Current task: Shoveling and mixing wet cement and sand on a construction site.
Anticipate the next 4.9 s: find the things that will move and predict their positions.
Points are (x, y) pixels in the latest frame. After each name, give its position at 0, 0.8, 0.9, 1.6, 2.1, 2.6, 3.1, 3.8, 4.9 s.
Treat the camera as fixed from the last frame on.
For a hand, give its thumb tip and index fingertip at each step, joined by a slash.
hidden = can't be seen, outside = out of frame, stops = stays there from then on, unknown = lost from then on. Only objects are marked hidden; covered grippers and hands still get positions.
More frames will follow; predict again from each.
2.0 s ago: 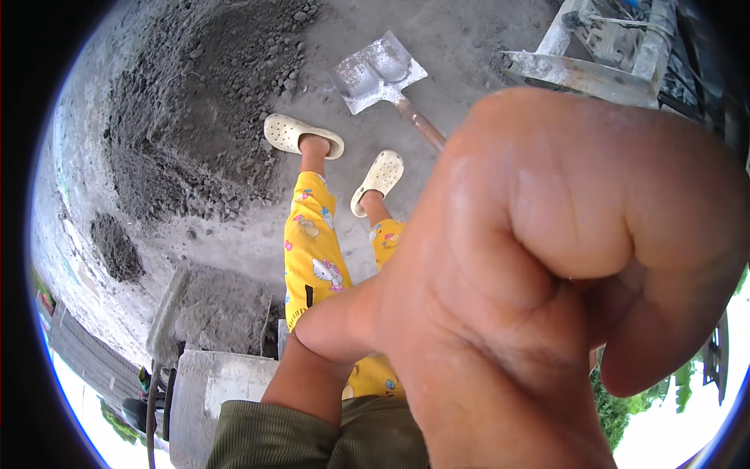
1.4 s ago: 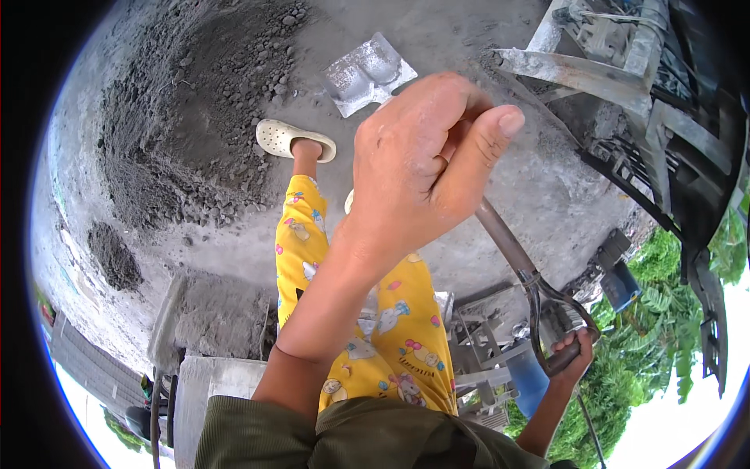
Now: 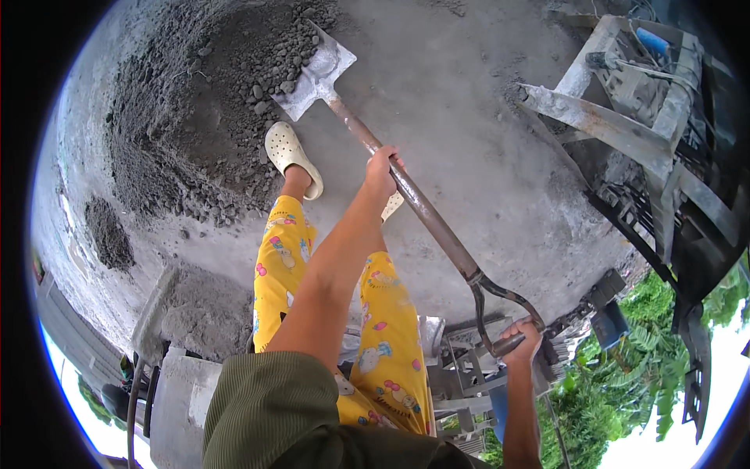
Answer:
metal shovel with D-handle: (398, 179) (394, 208) (414, 222) (392, 126) (217, 198) (329, 153) (447, 174) (249, 40) outside
left hand: (395, 146)/(392, 151) (393, 177)/(391, 183) (419, 198)/(416, 203) (400, 109)/(397, 112) (199, 136)/(199, 141) (324, 108)/(323, 116) (448, 152)/(445, 157) (227, 19)/(225, 27) outside
right hand: (522, 321)/(527, 318) (496, 370)/(499, 368) (507, 380)/(508, 378) (529, 307)/(531, 307) (415, 384)/(425, 382) (456, 359)/(458, 355) (538, 365)/(532, 369) (479, 249)/(493, 247) (623, 149)/(623, 153)

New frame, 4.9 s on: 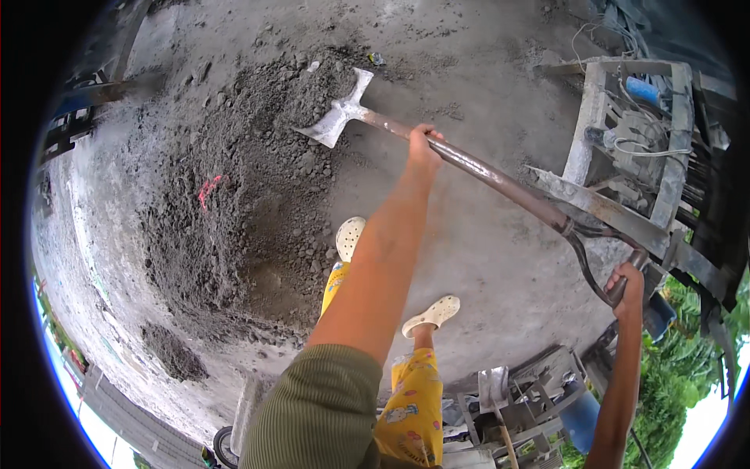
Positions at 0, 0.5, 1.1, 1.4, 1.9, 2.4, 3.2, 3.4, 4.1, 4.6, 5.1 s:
metal shovel with D-handle: (445, 152) (263, 260) (378, 243) (497, 260) (513, 221) (333, 34) outside outside (185, 69) (120, 179) (80, 133)
left hand: (425, 124)/(423, 128) (209, 224)/(212, 229) (370, 205)/(368, 213) (503, 241)/(501, 245) (519, 206)/(515, 210) (324, 50)/(324, 55) outside outside (203, 98)/(203, 100) (130, 234)/(136, 229) (72, 210)/(78, 208)
right hand: (617, 263)/(617, 262) (494, 322)/(500, 314) (542, 393)/(545, 391) (559, 416)/(558, 417) (604, 370)/(604, 371) (660, 119)/(660, 114) unknown

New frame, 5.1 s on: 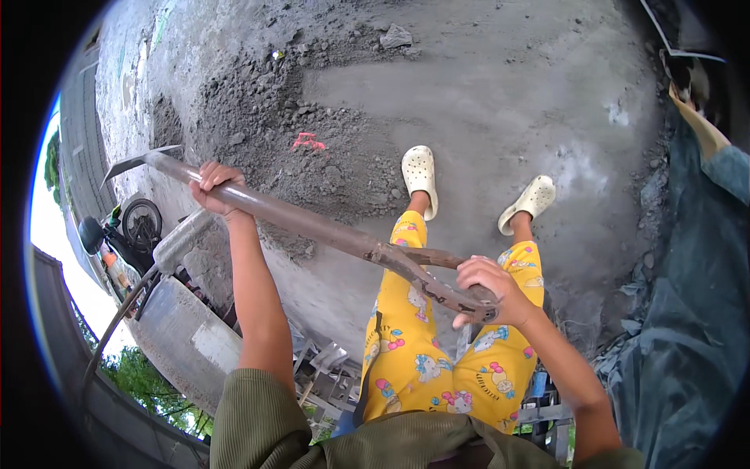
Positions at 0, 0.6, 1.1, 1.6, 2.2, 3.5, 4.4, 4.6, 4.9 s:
metal shovel with D-handle: (252, 202) (623, 216) (401, 62) (264, 111) (304, 218) (481, 460) (474, 409) (463, 427) (431, 453)
left hand: (199, 176)/(205, 170) (624, 197)/(622, 201) (379, 54)/(379, 60) (244, 97)/(245, 101) (256, 198)/(277, 196) unknown
right hand: (463, 317)/(472, 288) (707, 383)/(690, 392) (601, 100)/(595, 133) (316, 187)/(350, 174) (489, 316)/(492, 306) (535, 461)/(573, 413) (580, 436)/(598, 412) (556, 446)/(580, 420) (494, 461)/(522, 451)

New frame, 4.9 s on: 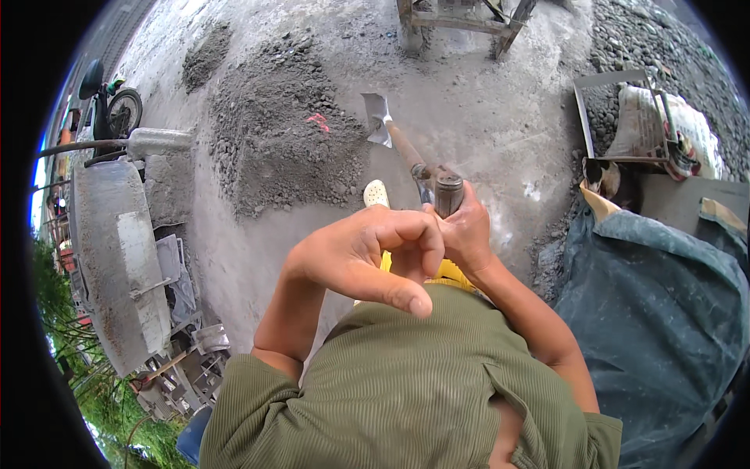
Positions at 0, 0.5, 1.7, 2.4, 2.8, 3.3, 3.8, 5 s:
metal shovel with D-handle: (407, 150) (369, 136) (564, 171) (472, 168) (457, 167) (457, 159) (482, 175) (432, 178)
left hand: (419, 313)/(416, 276) (383, 237)/(368, 232) (578, 165)/(581, 169) (471, 167)/(473, 173) (456, 169)/(456, 173) (450, 155)/(452, 160) (485, 159)/(485, 164) (438, 172)/(437, 176)
right hand: (429, 204)/(447, 194) (385, 202)/(398, 184) (681, 172)/(682, 178) (587, 170)/(587, 177) (576, 169)/(575, 174) (582, 145)/(584, 149) (608, 168)/(609, 174) (559, 192)/(556, 199)

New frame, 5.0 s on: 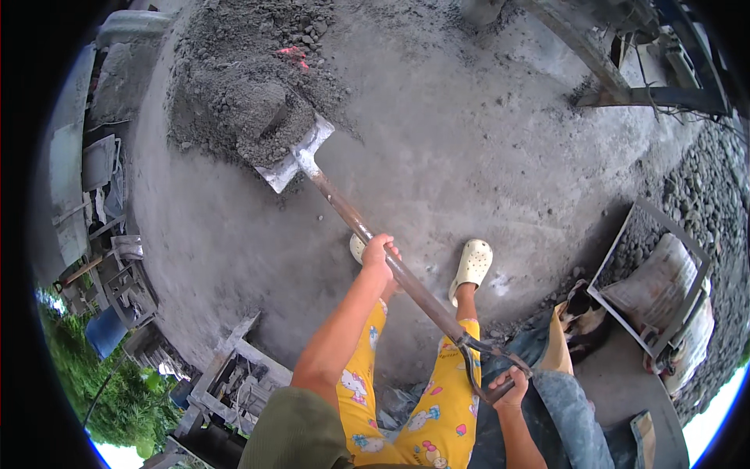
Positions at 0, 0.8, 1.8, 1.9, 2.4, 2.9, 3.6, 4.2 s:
metal shovel with D-handle: (375, 244) (199, 110) hidden hidden hidden hidden hidden hidden
left hand: (391, 234)/(386, 238) (228, 61)/(226, 70) unknown
right hand: (515, 367)/(507, 368) (216, 322)/(256, 287) unknown

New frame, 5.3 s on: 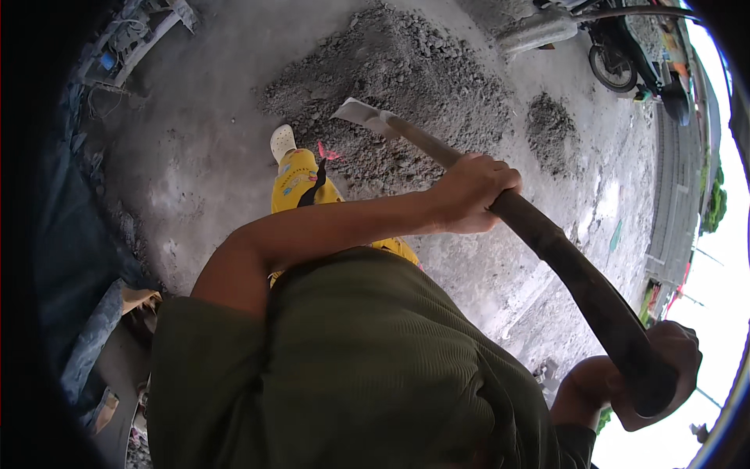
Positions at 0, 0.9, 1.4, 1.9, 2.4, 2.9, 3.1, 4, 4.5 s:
metal shovel with D-handle: (492, 193) (409, 54) outside (290, 29) (278, 6) outside (276, 19) outside outside
left hand: (496, 204)/(508, 193) (453, 100)/(468, 87) (433, 35)/(442, 14) (338, 63)/(347, 38) (337, 28)/(332, 14) outside (323, 42)/(319, 30) (221, 102)/(221, 107) (185, 141)/(187, 143)
right hand: (599, 374)/(633, 339) (658, 166)/(704, 83) unknown

